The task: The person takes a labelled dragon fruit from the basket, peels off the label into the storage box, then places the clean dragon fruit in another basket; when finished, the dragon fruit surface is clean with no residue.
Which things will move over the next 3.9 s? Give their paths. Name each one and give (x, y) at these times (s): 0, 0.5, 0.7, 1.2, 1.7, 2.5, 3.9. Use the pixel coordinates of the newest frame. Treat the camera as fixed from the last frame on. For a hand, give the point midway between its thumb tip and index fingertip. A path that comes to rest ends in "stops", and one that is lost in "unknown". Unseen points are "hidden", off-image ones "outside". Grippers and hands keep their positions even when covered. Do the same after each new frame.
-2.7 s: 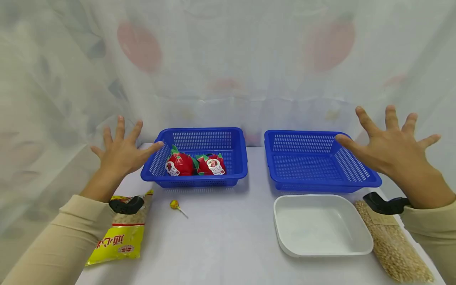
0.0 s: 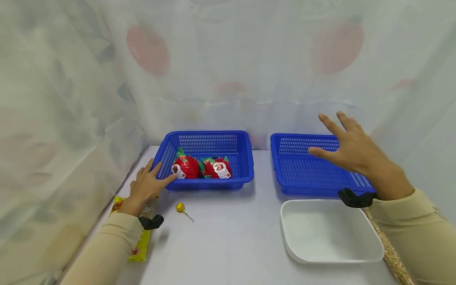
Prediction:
right hand: (314, 133) (302, 130) (295, 130) (266, 135) (238, 141) (212, 154) (208, 162)

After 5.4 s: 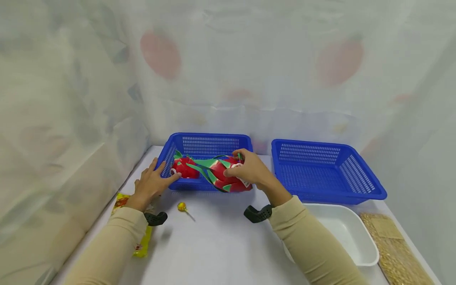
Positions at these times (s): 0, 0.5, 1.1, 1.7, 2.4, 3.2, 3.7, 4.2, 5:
red dragon fruit with green leaves: (227, 174) (229, 209) (227, 228) (224, 230) (226, 231) (227, 228) (228, 230) (227, 231) (231, 231)
white and red fruit label: (239, 170) (242, 206) (239, 225) (237, 226) (238, 226) (237, 227) (235, 227) (239, 231) (277, 206)
right hand: (223, 164) (226, 200) (224, 220) (222, 219) (223, 221) (223, 221) (223, 223) (228, 225) (276, 201)

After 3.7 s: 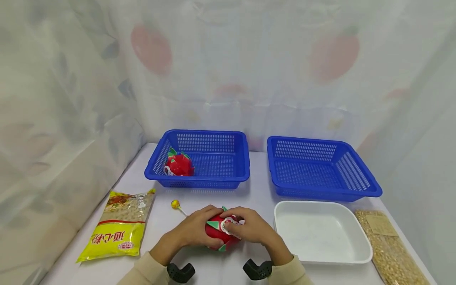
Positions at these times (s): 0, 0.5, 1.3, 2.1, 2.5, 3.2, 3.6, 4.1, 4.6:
white and red fruit label: (229, 226) (233, 231) (271, 205) (288, 228) stops
right hand: (217, 222) (222, 225) (271, 200) (285, 223) (283, 230) (287, 222) (289, 222) (318, 191) (359, 161)

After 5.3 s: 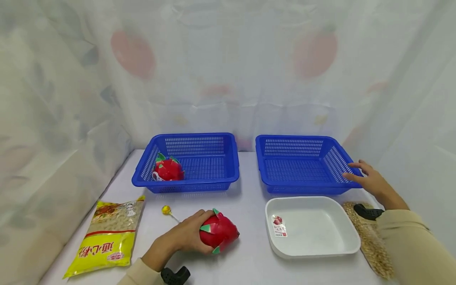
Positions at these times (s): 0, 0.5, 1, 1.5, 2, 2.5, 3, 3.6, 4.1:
red dragon fruit with green leaves: (218, 232) (219, 230) (243, 182) (271, 154) (283, 154) (311, 165) (320, 176) stops
left hand: (211, 234) (212, 231) (237, 184) (264, 154) (279, 154) (306, 165) (317, 174) (319, 176) unknown
right hand: (345, 170) (343, 177) (342, 177) (343, 177) (342, 179) stops

